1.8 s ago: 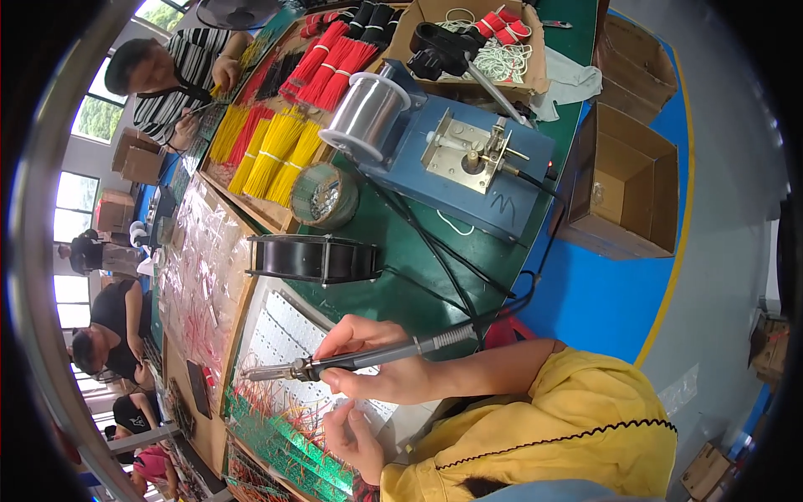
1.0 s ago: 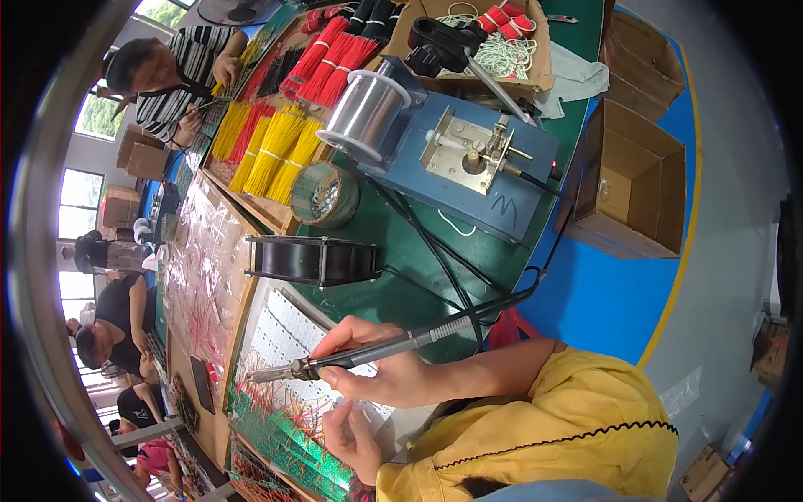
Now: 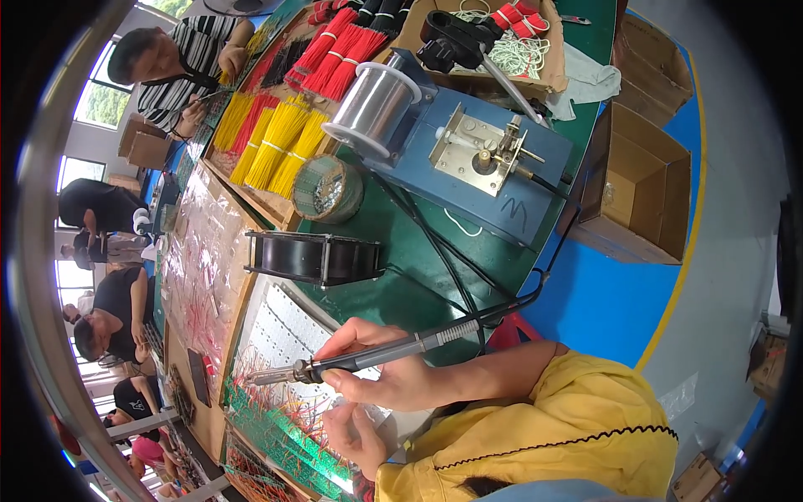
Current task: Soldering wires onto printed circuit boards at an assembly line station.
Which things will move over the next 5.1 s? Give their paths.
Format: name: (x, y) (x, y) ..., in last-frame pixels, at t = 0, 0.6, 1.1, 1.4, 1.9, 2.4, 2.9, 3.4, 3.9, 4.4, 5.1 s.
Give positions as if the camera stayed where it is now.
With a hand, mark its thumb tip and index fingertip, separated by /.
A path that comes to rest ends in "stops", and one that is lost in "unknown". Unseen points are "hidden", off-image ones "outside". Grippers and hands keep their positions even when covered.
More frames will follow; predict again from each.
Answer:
soldering iron with solder feed tube: (349, 361) (369, 366) (641, 209) (618, 173) (592, 149) (592, 144) (589, 142) (589, 144) (654, 186) (527, 242) (451, 316)
white spool of silver solder: (373, 109) (373, 109) (373, 109) (381, 93) (380, 97) (381, 94) (383, 94) (382, 91) (372, 109) stops
left hand: (358, 411)/(356, 406) (359, 496)/(352, 476) (354, 94)/(309, 80) (416, 105)/(380, 95) (408, 113)/(367, 100) (405, 120)/(353, 82) (395, 125)/(348, 91) (400, 109)/(355, 83) (371, 127)/(312, 56) (454, 400)/(453, 372) (302, 414)/(291, 416)
right hand: (330, 380)/(322, 357) (365, 378)/(365, 349) (626, 212)/(646, 176) (602, 168)/(610, 124) (541, 161)/(564, 111) (544, 155)/(569, 110) (542, 159)/(567, 112) (541, 161)/(567, 111) (633, 227)/(675, 158) (552, 251)/(553, 217) (471, 336)/(467, 303)

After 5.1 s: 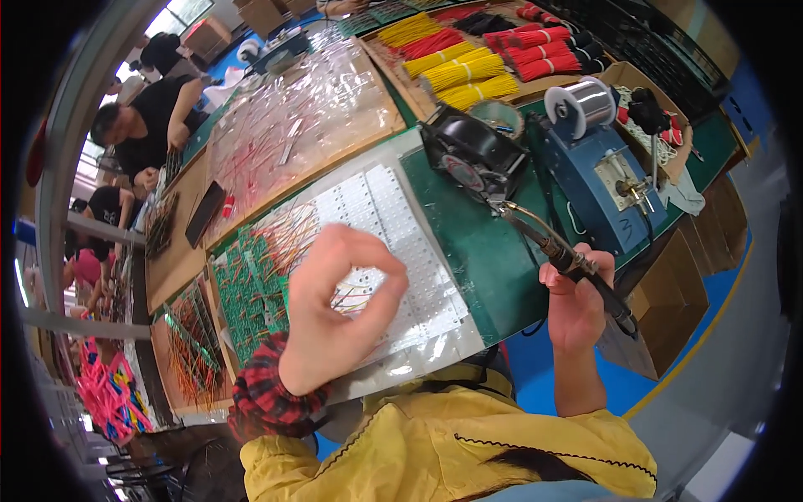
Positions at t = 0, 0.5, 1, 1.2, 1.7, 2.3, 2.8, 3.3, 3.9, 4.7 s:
soldering iron with solder feed tube: (571, 264) (485, 273) (484, 292) (485, 294) (482, 297) (483, 289) (486, 290) (499, 292) (533, 294) (530, 276)
thin strand of solder wire: hidden hidden hidden hidden hidden (400, 220) (366, 204) (326, 188) (292, 230) (357, 258)
left hand: (393, 279)/(394, 271) (451, 295)/(454, 265) (379, 232)/(390, 235) (387, 231)/(397, 233) (397, 237)/(405, 237) (391, 228)/(395, 229) (319, 190)/(324, 190) (208, 159)/(207, 167) (107, 253)/(108, 258) (368, 292)/(357, 231)
right hand: (581, 285)/(584, 261) (478, 306)/(488, 302) (475, 320)/(477, 329) (476, 321)/(475, 331) (477, 325)/(475, 333) (475, 319)/(480, 318) (479, 318)/(491, 316) (499, 320)/(511, 299) (535, 317)/(543, 292) (554, 305)/(544, 264)

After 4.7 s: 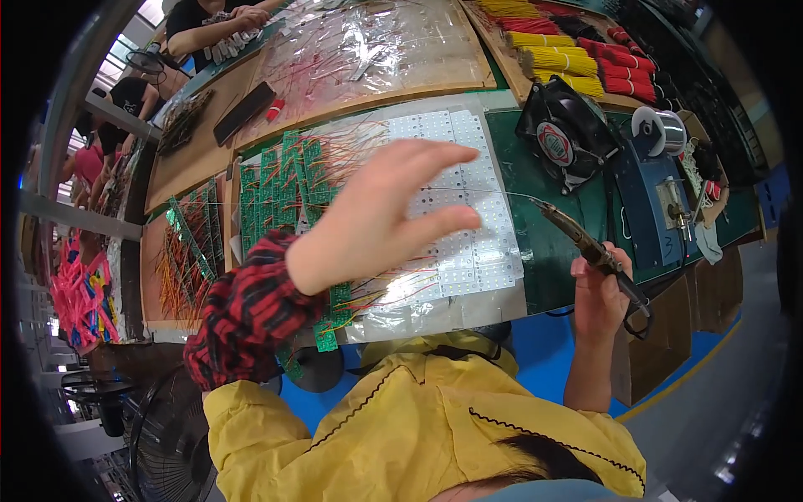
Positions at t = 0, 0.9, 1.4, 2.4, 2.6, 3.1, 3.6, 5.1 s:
soldering iron with solder feed tube: (596, 255) (604, 251) (613, 253) (627, 252) (635, 256) (682, 274) (696, 276) (708, 260)
thin strand of solder wire: (433, 188) (401, 138) (415, 145) (495, 227) (504, 229) (531, 223) (497, 183) (345, 163)
left hand: (463, 218)/(471, 153) (298, 129)/(301, 128) (338, 149)/(340, 146) (403, 199)/(403, 197) (407, 201)/(407, 198) (429, 205)/(434, 194) (365, 179)/(366, 175) (156, 175)/(158, 167)
right hand: (611, 286)/(609, 248) (628, 273)/(613, 241) (638, 278)/(625, 245) (567, 265)/(621, 256) (586, 270)/(630, 264) (663, 263)/(682, 267) (692, 266)/(707, 263) (701, 258)/(713, 253)

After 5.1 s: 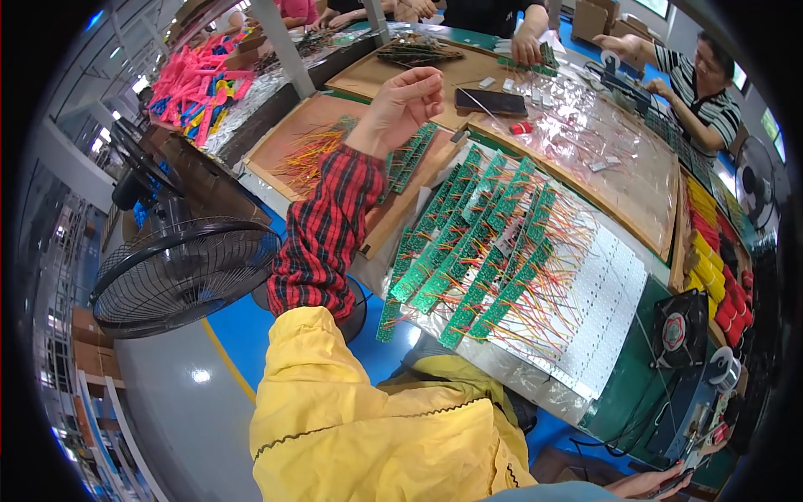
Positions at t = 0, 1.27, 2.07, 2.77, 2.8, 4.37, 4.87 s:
soldering iron with solder feed tube: (684, 473) (698, 447) (659, 488) (659, 423) (659, 424) (657, 362) (648, 339)
thin strand of solder wire: (590, 238) (605, 211) (634, 382) hidden hidden hidden hidden
green circuit board strip with wired white modules: (527, 67) (527, 67) (527, 67) (527, 67) (527, 67) (558, 88) (567, 80)
left hand: (430, 77)/(436, 74) (470, 79)/(477, 64) (362, 69)/(374, 67) (489, 121)/(488, 101) (542, 168)/(547, 145) (548, 105)/(541, 101) (557, 84)/(549, 82)
right hand: (682, 468)/(689, 471) (684, 465)/(690, 470) (674, 470)/(680, 476) (643, 416)/(660, 424) (642, 412)/(660, 421) (646, 376)/(666, 365) (633, 352)/(659, 343)

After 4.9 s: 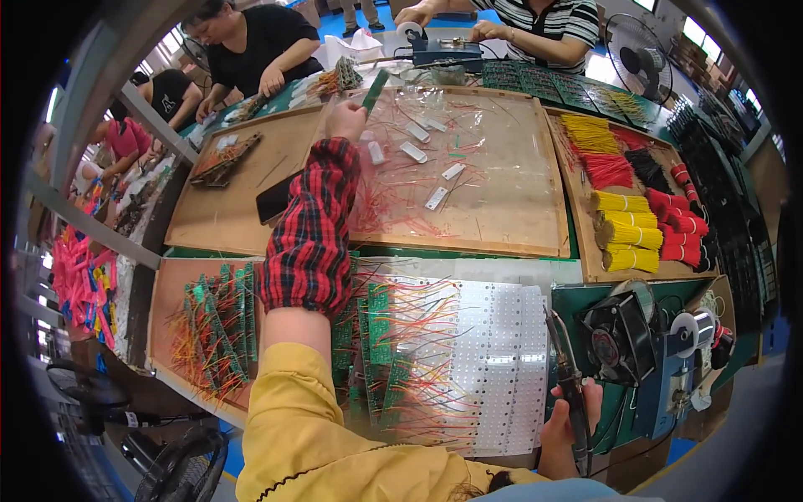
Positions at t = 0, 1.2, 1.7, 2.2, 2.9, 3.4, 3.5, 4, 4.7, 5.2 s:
soldering iron with solder feed tube: (571, 383) (586, 430) (536, 373) (549, 374) (558, 373) (567, 405) (567, 404) (555, 406) (535, 413) (531, 412)
green circuit board strip with wired white modules: (373, 95) (379, 386) (371, 403) stops
left hand: (364, 108)/(356, 111) (390, 366)/(387, 350) (445, 407)/(476, 392) (427, 358)/(441, 352) (466, 350)/(464, 340) (467, 362)/(476, 356) (471, 364)/(478, 357) (474, 367)/(478, 364) (472, 369)/(475, 365) unknown
right hand: (556, 405)/(587, 381) (563, 451)/(596, 428) (525, 402)/(527, 375) (533, 395)/(537, 374) (530, 398)/(545, 374) (574, 427)/(590, 391) (580, 421)/(587, 388) (570, 415)/(579, 394) (537, 428)/(556, 415) (534, 427)/(554, 416)

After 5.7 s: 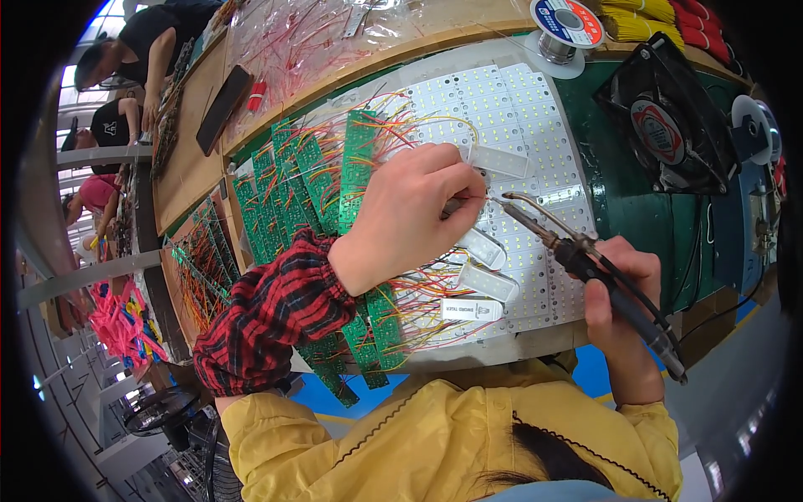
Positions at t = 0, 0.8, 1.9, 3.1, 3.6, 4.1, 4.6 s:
soldering iron with solder feed tube: (577, 260) (629, 255) (670, 293) (706, 346) (713, 348) (711, 317) (707, 312)
white spool of silver solder: (757, 131) (757, 131) (757, 131) (746, 104) hidden hidden outside
green circuit board strip with wired white modules: (349, 216) (347, 246) hidden hidden hidden hidden hidden
right hand: (580, 289)/(611, 263) (648, 295)/(662, 261) (662, 310)/(693, 296) (708, 357)/(709, 346) (712, 360)/(713, 346) (713, 342)/(721, 323) (709, 336)/(718, 317)

